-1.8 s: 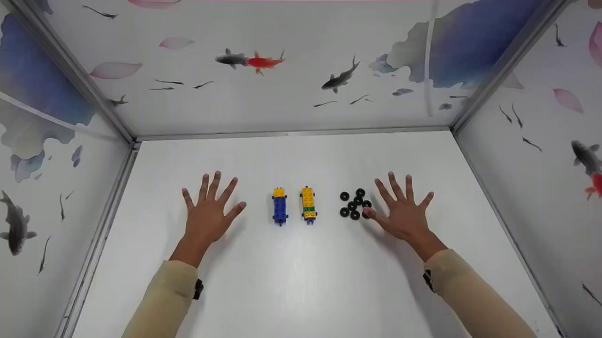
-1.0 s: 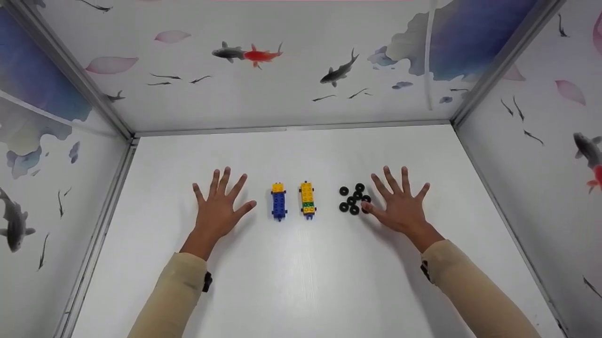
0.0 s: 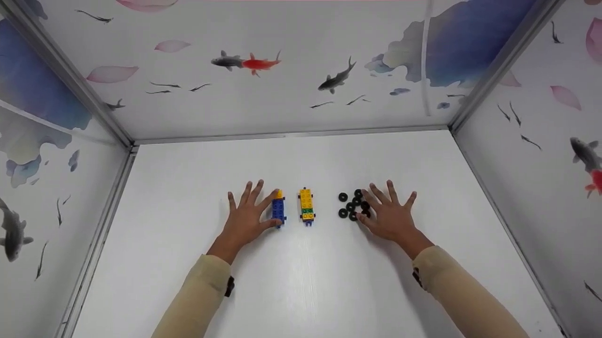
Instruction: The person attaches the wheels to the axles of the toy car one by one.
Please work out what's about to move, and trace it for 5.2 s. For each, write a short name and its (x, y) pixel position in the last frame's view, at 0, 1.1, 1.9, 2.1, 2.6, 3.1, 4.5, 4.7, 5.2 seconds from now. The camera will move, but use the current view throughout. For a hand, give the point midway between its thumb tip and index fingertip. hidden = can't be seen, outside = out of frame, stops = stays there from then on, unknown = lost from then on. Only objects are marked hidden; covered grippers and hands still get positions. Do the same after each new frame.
blue toy car with yellow end: (278, 207) (278, 206) (277, 204) (278, 204) (279, 203) (280, 204) (286, 208) (286, 208) (292, 208)
black toy wheel: (366, 214) (369, 212) (371, 210) (371, 210) (371, 209) (370, 207) (335, 198) (328, 199) (316, 196)
left hand: (283, 207) (291, 212) (291, 213) (293, 212) (295, 208) (291, 201) (289, 199) (290, 199) (294, 198)
right hand: (364, 204) (370, 206) (372, 204) (372, 204) (372, 203) (370, 200) (336, 201) (329, 201) (317, 197)

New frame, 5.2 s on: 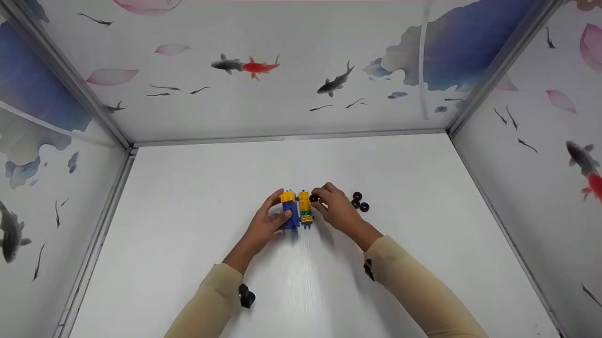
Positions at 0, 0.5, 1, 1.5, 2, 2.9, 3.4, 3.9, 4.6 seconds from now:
left hand: (293, 200) (296, 202) (296, 203) (296, 204) (296, 204) (299, 206) (303, 210) (307, 219) (305, 221)

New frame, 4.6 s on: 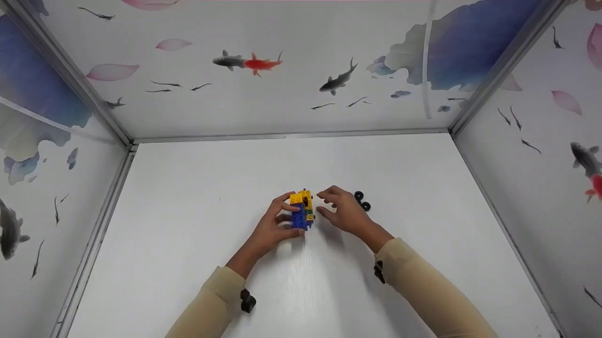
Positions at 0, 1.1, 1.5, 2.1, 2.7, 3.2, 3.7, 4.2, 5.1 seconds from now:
black toy wheel: (366, 207) (367, 206) (368, 205) (354, 202) (329, 206) (316, 212) (310, 215) stops
right hand: (320, 204) (366, 208) (367, 207) (353, 202) (330, 209) (316, 217) (313, 217) stops

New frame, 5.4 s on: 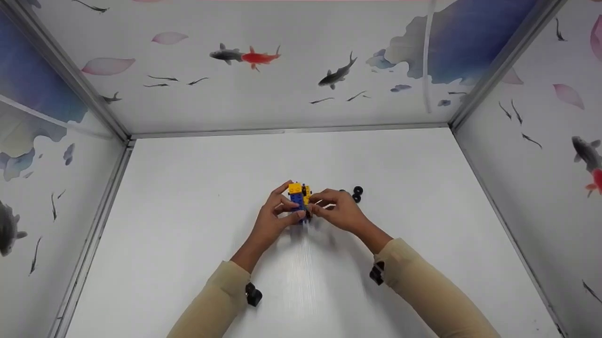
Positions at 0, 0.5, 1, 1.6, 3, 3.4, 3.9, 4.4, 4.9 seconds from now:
black toy wheel: (305, 191) hidden hidden hidden (291, 222) hidden hidden hidden hidden
black toy wheel: (309, 214) (312, 219) (308, 222) hidden hidden hidden hidden (287, 199) (286, 195)
left hand: (305, 210) (308, 205) (301, 200) (289, 194) (301, 193) (305, 196) (308, 202) (305, 204) (302, 202)
right hand: (311, 204) (307, 188) (305, 189) (311, 195) (306, 222) (308, 221) (310, 222) (338, 206) (361, 196)

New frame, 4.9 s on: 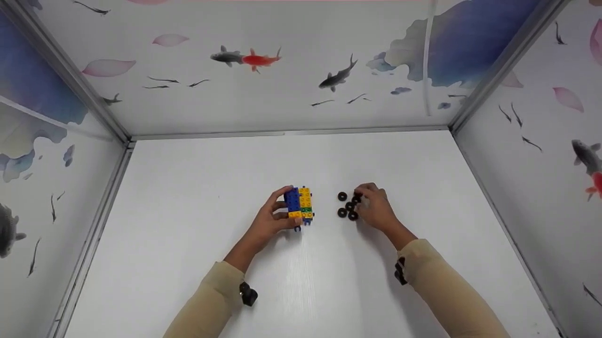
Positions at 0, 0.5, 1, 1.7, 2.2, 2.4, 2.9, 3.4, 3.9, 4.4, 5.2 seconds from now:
black toy wheel: (358, 193) (362, 194) (370, 200) (361, 197) (332, 196) (325, 196) (311, 196) stops
right hand: (361, 198) (365, 199) (370, 206) (362, 197) (334, 199) (326, 200) (313, 200) stops

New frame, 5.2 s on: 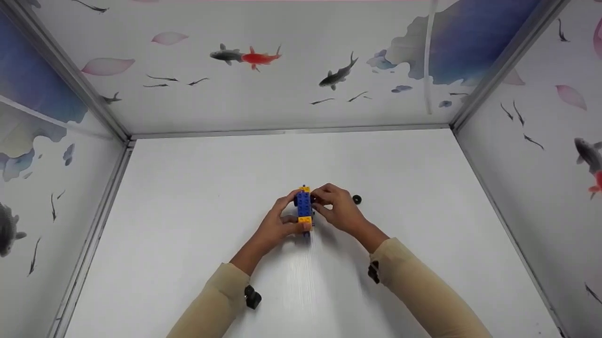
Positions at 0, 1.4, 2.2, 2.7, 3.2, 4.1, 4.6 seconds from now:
black toy wheel: (357, 199) hidden (362, 201) (361, 200) (339, 204) (313, 216) (313, 216)
right hand: (315, 202) (343, 200) (365, 206) (361, 202) (341, 207) (315, 220) (315, 218)

